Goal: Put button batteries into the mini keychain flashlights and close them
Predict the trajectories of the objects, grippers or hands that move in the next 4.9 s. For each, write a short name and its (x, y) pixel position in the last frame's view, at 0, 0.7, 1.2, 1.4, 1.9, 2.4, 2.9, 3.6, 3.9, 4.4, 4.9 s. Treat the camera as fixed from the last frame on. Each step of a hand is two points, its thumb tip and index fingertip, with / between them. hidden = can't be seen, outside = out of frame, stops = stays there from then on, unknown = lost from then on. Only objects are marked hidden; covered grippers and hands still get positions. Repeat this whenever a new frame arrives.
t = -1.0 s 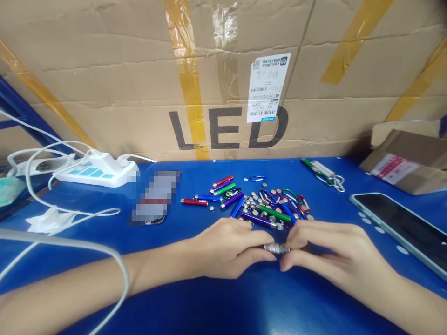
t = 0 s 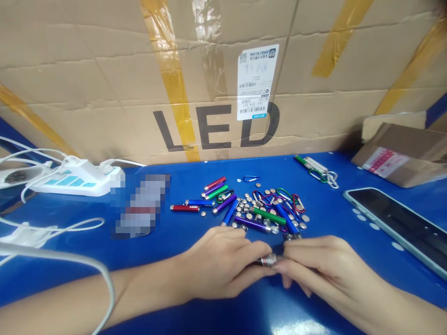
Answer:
black mini flashlight: (265, 261) (240, 222) (246, 233) (255, 255) (256, 262) (252, 246) (255, 245) (275, 254) (264, 235) (254, 227) (273, 256)
silver button battery: hidden hidden hidden hidden hidden hidden hidden (300, 276) (300, 276) (300, 276) (278, 244)
left hand: (274, 267)/(261, 262) (249, 224)/(241, 235) (255, 236)/(248, 246) (267, 260)/(255, 263) (268, 265)/(254, 269) (265, 252)/(252, 258) (266, 251)/(257, 251) (272, 260)/(262, 262) (264, 241)/(257, 246) (259, 235)/(254, 241) (269, 257)/(273, 257)
right hand: (275, 260)/(290, 290) (277, 243)/(283, 256) (278, 233)/(271, 224) (282, 228)/(273, 224) (281, 228)/(270, 226) (275, 226)/(269, 220) (278, 247)/(272, 228) (278, 261)/(278, 266) (274, 242)/(270, 244) outside/(285, 328) (285, 249)/(274, 251)

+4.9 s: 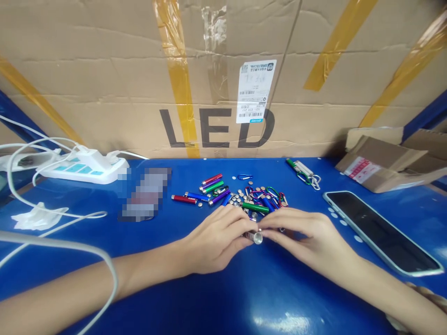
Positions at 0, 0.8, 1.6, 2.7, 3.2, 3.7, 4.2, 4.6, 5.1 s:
black mini flashlight: (254, 237) (251, 232) (250, 222) (246, 232) (250, 234) (251, 231) (256, 256) (255, 259) (253, 245)
flashlight end cap: hidden hidden hidden hidden (258, 221) (262, 230) (267, 257) (264, 261) hidden
left hand: (251, 236)/(255, 239) (251, 237)/(251, 242) (248, 228)/(249, 233) (248, 235)/(248, 237) (250, 236)/(251, 238) (248, 234)/(251, 236) (255, 258)/(251, 256) (251, 259)/(244, 260) (254, 249)/(247, 250)
right hand: (265, 232)/(256, 234) (276, 238)/(257, 238) outside (262, 233)/(255, 229) (271, 225)/(257, 220) (269, 228)/(257, 227) (262, 251)/(269, 264) (259, 256)/(263, 281) (255, 242)/(265, 272)

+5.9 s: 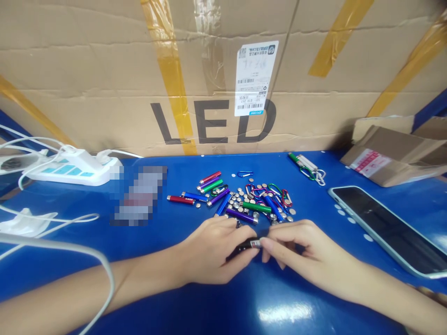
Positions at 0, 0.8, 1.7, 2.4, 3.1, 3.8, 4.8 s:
black mini flashlight: (249, 245) (246, 249) (249, 275) (258, 253) (202, 194) hidden (199, 199)
flashlight end cap: hidden (263, 246) (265, 273) (276, 248) hidden hidden hidden
black carabiner clip: hidden hidden hidden (242, 189) (235, 185) (207, 204) hidden
left hand: (253, 248)/(252, 246) (251, 250)/(248, 255) (249, 276)/(239, 280) (268, 260)/(259, 257) (207, 194)/(204, 203) unknown
right hand: (260, 240)/(269, 265) (292, 181)/(287, 187) (228, 185)/(219, 187) (241, 189)/(241, 191) (234, 186)/(233, 190) (201, 211)/(200, 210) (212, 220)/(219, 222)

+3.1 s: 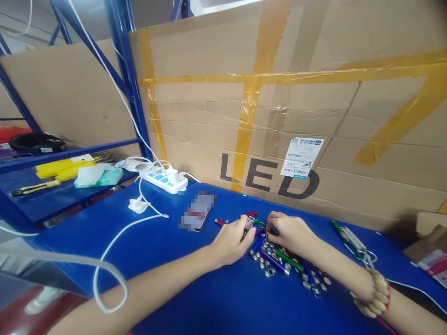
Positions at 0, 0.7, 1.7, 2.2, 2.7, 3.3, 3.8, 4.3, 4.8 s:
black mini flashlight: (247, 226) hidden (245, 229) (246, 226) (256, 233) (254, 228) (254, 232) (341, 238) (331, 231)
black carabiner clip: (272, 230) (250, 235) hidden hidden hidden hidden hidden (348, 225) (340, 228)
right hand: (272, 230)/(270, 234) (244, 239)/(243, 238) (251, 250)/(255, 255) (256, 239)/(256, 251) (268, 232)/(262, 235) (266, 232)/(262, 238) (271, 228)/(264, 228) (361, 218)/(343, 220) (343, 232)/(341, 229)

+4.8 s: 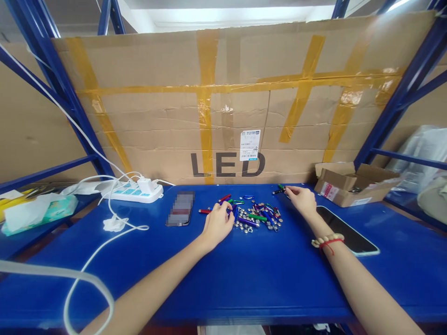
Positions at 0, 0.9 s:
black mini flashlight: (279, 191) (276, 200)

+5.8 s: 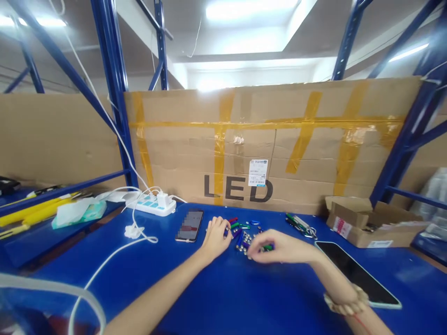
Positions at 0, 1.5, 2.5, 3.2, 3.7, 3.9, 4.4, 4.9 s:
purple mini flashlight: (226, 230) (237, 224) (240, 223) (237, 230) hidden hidden hidden hidden
left hand: (228, 229)/(230, 230) (229, 225)/(231, 225) (239, 222)/(241, 222) (238, 233)/(238, 234) (243, 238)/(243, 239) (244, 238)/(244, 240) stops

